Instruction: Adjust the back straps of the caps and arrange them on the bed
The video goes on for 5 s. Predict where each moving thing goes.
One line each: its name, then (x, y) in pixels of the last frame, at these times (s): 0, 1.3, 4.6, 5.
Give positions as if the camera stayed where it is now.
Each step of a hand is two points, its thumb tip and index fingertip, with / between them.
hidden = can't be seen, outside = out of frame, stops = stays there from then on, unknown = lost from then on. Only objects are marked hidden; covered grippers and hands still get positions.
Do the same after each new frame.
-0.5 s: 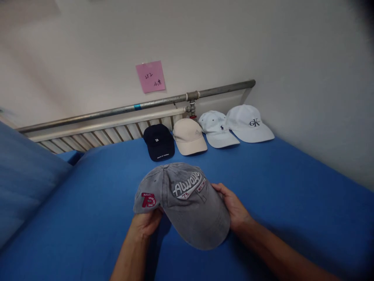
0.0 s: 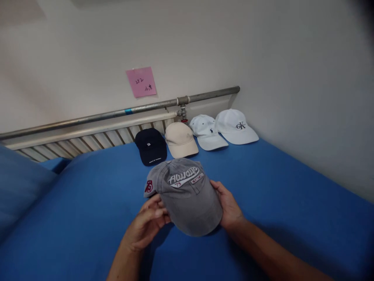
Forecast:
gray lettered cap: (186, 193) (182, 201) (124, 153) (125, 153)
left hand: (166, 210)/(174, 194) (157, 212)/(163, 186) (128, 162)/(118, 158) (123, 160)/(112, 158)
right hand: (205, 180)/(201, 183) (208, 177)/(202, 174) (144, 226)/(144, 230) (148, 226)/(143, 228)

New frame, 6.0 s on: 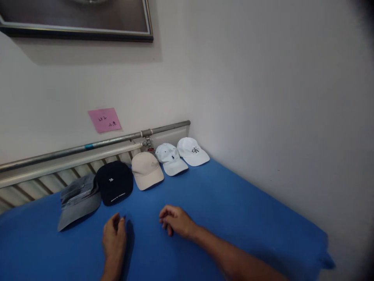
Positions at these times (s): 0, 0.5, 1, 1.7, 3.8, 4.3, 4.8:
white CK cap: (193, 151) (193, 151) (193, 151) (193, 151) (193, 151) (192, 150) (201, 144)
left hand: (122, 215)/(119, 213) (131, 212)/(132, 211) unknown
right hand: (163, 219)/(160, 217) (166, 204)/(163, 204) (170, 187)/(167, 199) (166, 201)/(167, 206) (207, 162)/(207, 161) (205, 155)/(203, 156) (208, 159)/(209, 161)

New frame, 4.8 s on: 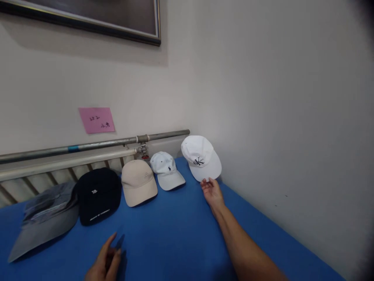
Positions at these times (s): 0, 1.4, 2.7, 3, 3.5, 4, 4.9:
white CK cap: (200, 158) outside (144, 274) (140, 275) (145, 266) (144, 273) (148, 267)
left hand: (121, 245)/(115, 235) outside outside outside outside outside (106, 265)/(118, 240)
right hand: (207, 175)/(208, 177) (167, 213)/(167, 214) (145, 278)/(139, 276) outside outside (155, 270)/(140, 266) (167, 239)/(166, 241)

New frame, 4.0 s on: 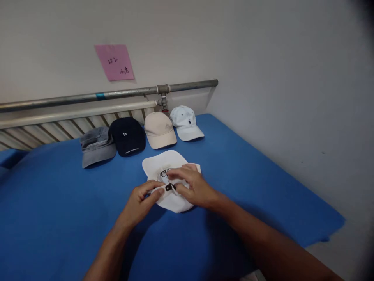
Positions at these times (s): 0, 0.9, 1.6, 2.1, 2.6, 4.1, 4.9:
gray lettered cap: (98, 146) (98, 146) (98, 146) (98, 146) (98, 146) (144, 165) (162, 170)
white CK cap: (172, 180) (173, 180) (89, 181) outside outside stops
left hand: (163, 189)/(168, 189) (143, 177)/(149, 165) (54, 232)/(59, 229) outside outside (114, 178)/(113, 170) (133, 166)/(132, 159)
right hand: (179, 182)/(168, 178) (189, 167)/(188, 167) (204, 145)/(201, 150) unknown

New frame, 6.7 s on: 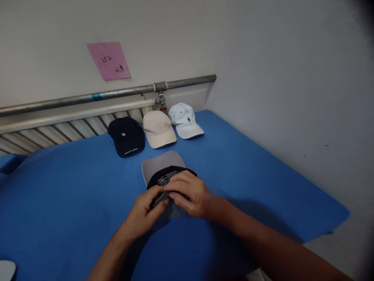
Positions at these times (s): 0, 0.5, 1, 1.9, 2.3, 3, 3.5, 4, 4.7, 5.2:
gray lettered cap: (168, 181) (174, 185) (174, 184) (171, 186) (172, 187) (171, 196) (171, 199) (175, 196) (172, 198) (168, 201)
left hand: (167, 199)/(172, 193) (166, 204)/(172, 200) (167, 199)/(167, 204) (166, 197)/(164, 202) (168, 199)/(166, 204) (163, 199)/(162, 203) (162, 198)/(162, 198) (160, 202)/(160, 202) (163, 201)/(162, 196) (144, 177)/(146, 165)
right hand: (173, 192)/(165, 189) (175, 195)/(170, 198) (173, 199)/(173, 202) (172, 198)/(171, 199) (173, 200)/(174, 201) (178, 193)/(173, 191) (175, 191)/(173, 193) (179, 183)/(179, 186) stops

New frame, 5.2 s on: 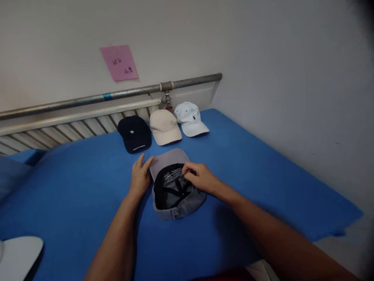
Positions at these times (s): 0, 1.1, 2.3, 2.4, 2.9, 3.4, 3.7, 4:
gray lettered cap: (176, 185) outside outside stops
black cap: (134, 134) (134, 134) (134, 137) (130, 140) (167, 157) (173, 187) (174, 180) (173, 181)
left hand: (153, 171)/(154, 160) outside (130, 149)/(130, 147) (127, 155)/(123, 152) (138, 175)/(136, 166) (139, 165)/(137, 159) (159, 187)/(160, 175) (160, 189)/(160, 190)
right hand: (187, 175)/(185, 177) (193, 154)/(194, 157) (187, 167)/(186, 167) (187, 167)/(186, 168) (192, 168)/(190, 149) (186, 177)/(188, 170) (188, 170)/(191, 166) (190, 168)/(191, 163)

